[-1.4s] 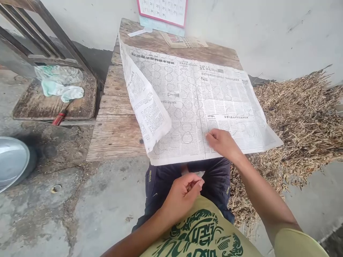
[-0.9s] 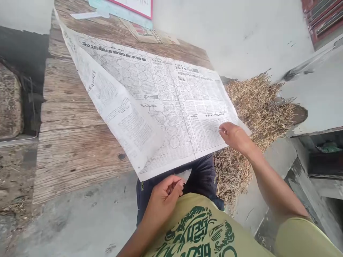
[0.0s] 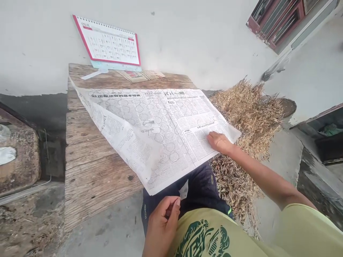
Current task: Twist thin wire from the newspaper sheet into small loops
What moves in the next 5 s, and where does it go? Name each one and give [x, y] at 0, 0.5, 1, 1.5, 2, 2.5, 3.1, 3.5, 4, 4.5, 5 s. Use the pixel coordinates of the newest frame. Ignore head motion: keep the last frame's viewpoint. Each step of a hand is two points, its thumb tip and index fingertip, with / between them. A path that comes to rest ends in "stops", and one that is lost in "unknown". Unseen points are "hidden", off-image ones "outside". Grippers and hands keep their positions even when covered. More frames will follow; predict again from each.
thin wire piece: hidden hidden hidden hidden hidden [215, 146] [208, 153] [211, 157] [207, 160] [205, 167] [202, 170]
left hand: [179, 199]/[181, 205] [199, 185]/[197, 193] [202, 185]/[200, 196] [212, 174]/[211, 183] [213, 139]/[210, 147] [212, 145]/[214, 150] [202, 151]/[200, 148] [210, 160]/[213, 154] [207, 156]/[205, 158] [209, 163]/[204, 165] [203, 163]/[199, 167]
right hand: [212, 138]/[210, 141] [210, 133]/[209, 135] [210, 122]/[206, 126] [215, 122]/[212, 125] [217, 139]/[212, 143] [212, 144]/[207, 143] [215, 144]/[211, 153] [212, 150]/[213, 160] [209, 156]/[212, 165] [205, 168]/[209, 175] [204, 171]/[208, 177]

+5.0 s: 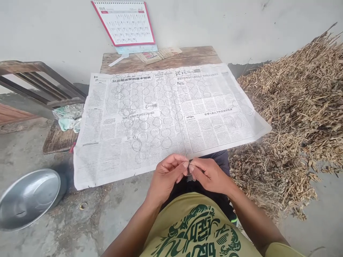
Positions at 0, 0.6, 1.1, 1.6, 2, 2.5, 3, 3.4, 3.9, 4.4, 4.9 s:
thin wire piece: [189, 166] [188, 167] [198, 177] [199, 178] [198, 178] [200, 178] [200, 179] [198, 172] [193, 172] [193, 170] [189, 169]
left hand: [190, 159]/[188, 161] [185, 159]/[184, 162] [198, 169]/[198, 175] [197, 171]/[197, 176] [196, 171]/[196, 176] [198, 170]/[198, 176] [198, 170]/[197, 175] [197, 164]/[196, 169] [191, 164]/[190, 168] [191, 163]/[189, 165] [190, 155]/[187, 158]
right hand: [191, 167]/[195, 176] [232, 128]/[206, 127] [225, 135]/[228, 115] [227, 134]/[237, 141] [229, 134]/[240, 143] [232, 135]/[242, 144] [236, 126]/[244, 136] [223, 144]/[232, 153] [218, 153]/[226, 168] [230, 194]/[221, 189] [193, 164]/[192, 174]

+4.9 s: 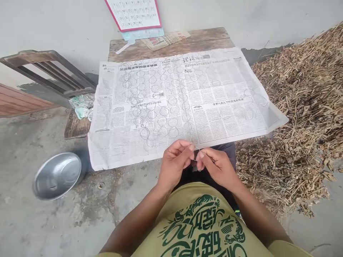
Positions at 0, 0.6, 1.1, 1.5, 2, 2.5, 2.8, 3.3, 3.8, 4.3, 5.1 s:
thin wire piece: [195, 159] [200, 170] [205, 169] [208, 178] [207, 179] [206, 183] [207, 184] [207, 186] [205, 173] [207, 174] [201, 160]
left hand: [195, 145]/[193, 148] [203, 159]/[199, 165] [208, 166]/[202, 170] [210, 176]/[204, 182] [212, 185]/[205, 190] [213, 187]/[202, 195] [214, 188]/[205, 195] [218, 191]/[209, 198] [214, 184]/[204, 191] [215, 184]/[204, 190] [219, 188]/[209, 191]
right hand: [199, 155]/[197, 164] [201, 153]/[198, 151] [200, 159]/[203, 157] [204, 165]/[203, 163] [207, 170]/[206, 167] [200, 169]/[199, 166] [198, 163]/[198, 162] [195, 156]/[198, 157] [210, 154]/[193, 153] [210, 169]/[199, 167] [200, 152]/[198, 152]

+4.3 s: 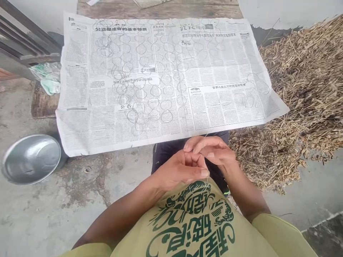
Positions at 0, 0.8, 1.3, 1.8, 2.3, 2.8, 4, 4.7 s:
thin wire piece: [204, 163] [197, 148] [198, 152] [192, 145] [186, 142] [182, 146] [190, 159] [190, 157]
left hand: [212, 173]/[200, 178] [217, 177]/[204, 179] [203, 158]/[193, 166] [190, 143]/[191, 139] [168, 126]/[177, 125] [170, 125]/[177, 123] [181, 129]/[183, 126] [180, 133]/[171, 148]
right hand: [207, 157]/[196, 155] [197, 139]/[195, 139] [207, 140]/[200, 125] [209, 137]/[197, 134] [202, 141]/[193, 141] [195, 145]/[190, 148] [188, 140]/[194, 151] [187, 142]/[191, 153]

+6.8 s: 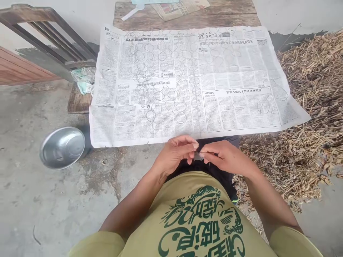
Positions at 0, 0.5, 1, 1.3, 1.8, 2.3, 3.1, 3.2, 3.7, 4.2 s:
thin wire piece: [199, 153] [197, 150] [204, 157] [199, 160] [199, 156] [199, 158] [200, 155] [198, 155] [196, 155] [201, 153]
left hand: [201, 145]/[197, 146] [197, 142]/[195, 143] [195, 143]/[196, 150] [189, 144]/[196, 139] [188, 143]/[195, 135] [189, 144]/[196, 137] [192, 139]/[195, 138] [192, 140]/[195, 138] [191, 140]/[196, 136] [196, 143]/[196, 148]
right hand: [201, 155]/[205, 163] [201, 151]/[202, 160] [198, 146]/[202, 155] [202, 144]/[208, 156] [202, 147]/[214, 154] [203, 146]/[214, 156] [199, 144]/[204, 154] [198, 145]/[199, 149] [199, 147]/[199, 147] [199, 145]/[202, 143]

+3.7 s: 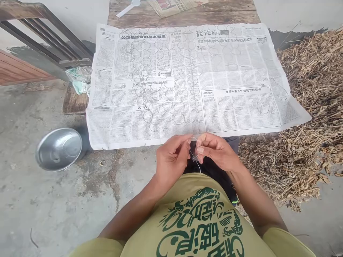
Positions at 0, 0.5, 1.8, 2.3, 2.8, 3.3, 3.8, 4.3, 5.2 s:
thin wire piece: [195, 158] [200, 155] [201, 151] [199, 156] [202, 153] [198, 154] [196, 155] [195, 156] [196, 152]
left hand: [190, 142]/[195, 138] [195, 145]/[195, 150] [199, 144]/[196, 145] [201, 146]/[199, 147] [200, 143]/[198, 146] [201, 145]/[194, 148] [199, 145]/[193, 147] [195, 144]/[194, 146] [197, 153]/[191, 157]
right hand: [197, 149]/[198, 149] [198, 147]/[201, 145] [201, 168]/[202, 165] [201, 173]/[200, 158] [205, 152]/[204, 157] [205, 154]/[203, 160] [206, 157]/[199, 159] [206, 157]/[202, 164] [202, 153]/[199, 156]

